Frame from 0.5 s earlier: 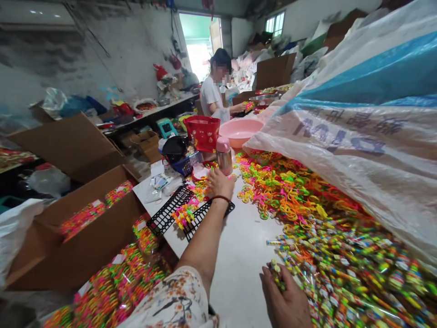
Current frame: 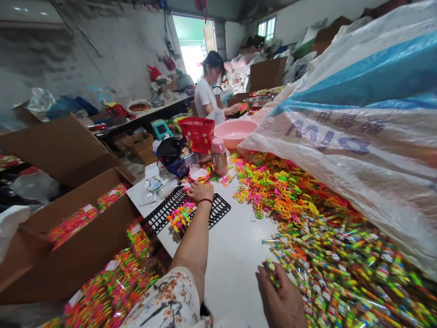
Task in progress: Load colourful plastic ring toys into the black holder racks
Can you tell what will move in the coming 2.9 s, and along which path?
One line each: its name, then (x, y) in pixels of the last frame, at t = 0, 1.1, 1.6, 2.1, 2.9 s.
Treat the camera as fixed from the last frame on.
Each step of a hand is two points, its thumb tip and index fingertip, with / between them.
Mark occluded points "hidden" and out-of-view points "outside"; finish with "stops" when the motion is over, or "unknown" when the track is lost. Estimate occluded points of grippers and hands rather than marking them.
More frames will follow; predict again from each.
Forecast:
large handful of neon ring toys: (193, 188) (213, 176) (224, 185) (234, 118) (239, 134)
left hand: (210, 185)/(197, 182) (208, 170)/(215, 171) (223, 177)/(226, 174) (236, 107)/(243, 116) (263, 232)/(257, 224)

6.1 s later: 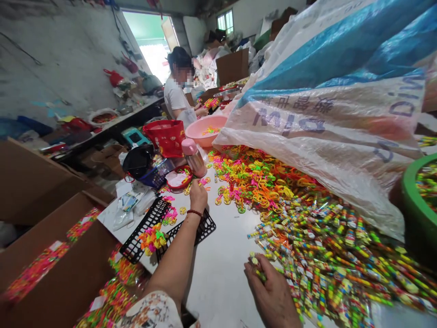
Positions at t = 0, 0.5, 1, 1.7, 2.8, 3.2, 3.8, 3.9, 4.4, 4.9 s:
small handful of neon ring toys: (203, 184) (200, 180) (186, 186) (197, 189) (207, 130) hidden hidden hidden hidden hidden
few loose neon ring toys: hidden hidden hidden hidden hidden (212, 170) (204, 190) (207, 186) (207, 189) (197, 125)
left hand: (202, 185)/(203, 180) (209, 182)/(210, 179) (197, 188)/(191, 184) (198, 185)/(199, 186) (195, 128)/(200, 124) (216, 171)/(217, 169) (206, 191)/(208, 191) (209, 189)/(211, 185) (214, 186)/(215, 186) (203, 122)/(208, 128)

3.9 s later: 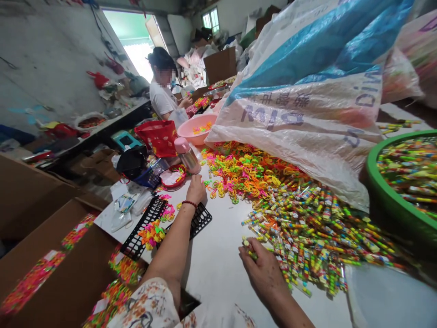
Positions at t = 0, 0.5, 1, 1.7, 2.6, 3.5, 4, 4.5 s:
bunch of colourful wrapped toy sticks: (249, 249) (250, 250) (249, 250) (250, 250) (240, 297) (242, 294) (253, 295) (248, 287)
few loose neon ring toys: (201, 182) (201, 184) (188, 124) hidden hidden hidden hidden hidden
yellow and green ring toys: hidden hidden hidden (210, 205) (210, 193) (209, 229) (229, 290) (232, 292)
left hand: (203, 184)/(205, 181) (208, 181)/(209, 181) (193, 121)/(198, 126) (215, 205)/(216, 206) (214, 187)/(212, 186) (218, 222)/(214, 219) (228, 257)/(224, 252) (206, 170)/(205, 181)
right hand: (242, 248)/(244, 248) (241, 249)/(244, 249) (243, 248)/(244, 250) (244, 253)/(244, 247) (234, 298)/(232, 290) (234, 296)/(237, 295) (238, 289)/(241, 289) (241, 289)/(243, 287)

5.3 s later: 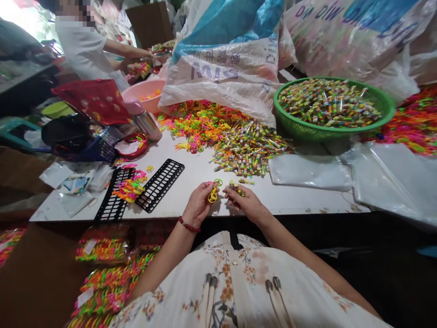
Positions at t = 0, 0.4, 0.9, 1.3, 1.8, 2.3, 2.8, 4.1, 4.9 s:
bunch of colourful wrapped toy sticks: (236, 190) (233, 196) (232, 197) (230, 198) (228, 197) (241, 185) (241, 187) (236, 196) (236, 193)
yellow and green ring toys: (214, 191) (215, 194) (219, 194) (221, 194) (224, 195) (224, 186) stops
pink, red and green ring toys: hidden hidden hidden hidden hidden (194, 143) (190, 151) (215, 186) (219, 189)
left hand: (216, 184)/(214, 186) (214, 181)/(214, 188) (217, 183)/(216, 187) (218, 184)/(217, 189) (218, 183)/(219, 187) (205, 150)/(201, 151) (191, 149)/(189, 153) (217, 179)/(214, 180) (217, 176)/(216, 187)
right hand: (227, 190)/(225, 192) (222, 197)/(224, 201) (226, 198)/(221, 195) (229, 199)/(221, 194) (232, 201)/(223, 199) (245, 186)/(238, 174) (232, 186)/(234, 190) (226, 194)/(223, 192) (225, 193)/(225, 189)

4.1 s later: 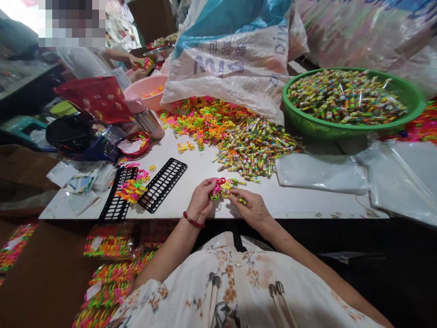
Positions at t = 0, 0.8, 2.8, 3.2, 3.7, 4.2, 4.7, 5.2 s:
bunch of colourful wrapped toy sticks: (240, 199) (240, 195) (240, 202) (242, 191) (241, 194) (246, 183) (248, 187) (246, 191)
pink, red and green ring toys: (218, 189) (222, 192) (223, 193) (219, 180) (215, 178) hidden hidden hidden
orange and yellow ring toys: (185, 147) (185, 147) (185, 147) (185, 147) (187, 146) (218, 177) (227, 189) (225, 190)
left hand: (220, 180)/(217, 181) (221, 178)/(220, 188) (219, 182)/(219, 190) (211, 172)/(215, 178) (189, 147)/(185, 144) (218, 171)/(215, 171) (229, 177)/(225, 178) (227, 176)/(223, 180)
right hand: (230, 197)/(226, 194) (229, 196)/(228, 191) (229, 199)/(224, 194) (236, 188)/(231, 177) (233, 191)/(231, 201) (237, 180)/(237, 180) (237, 186)/(236, 184) (238, 188)/(235, 186)

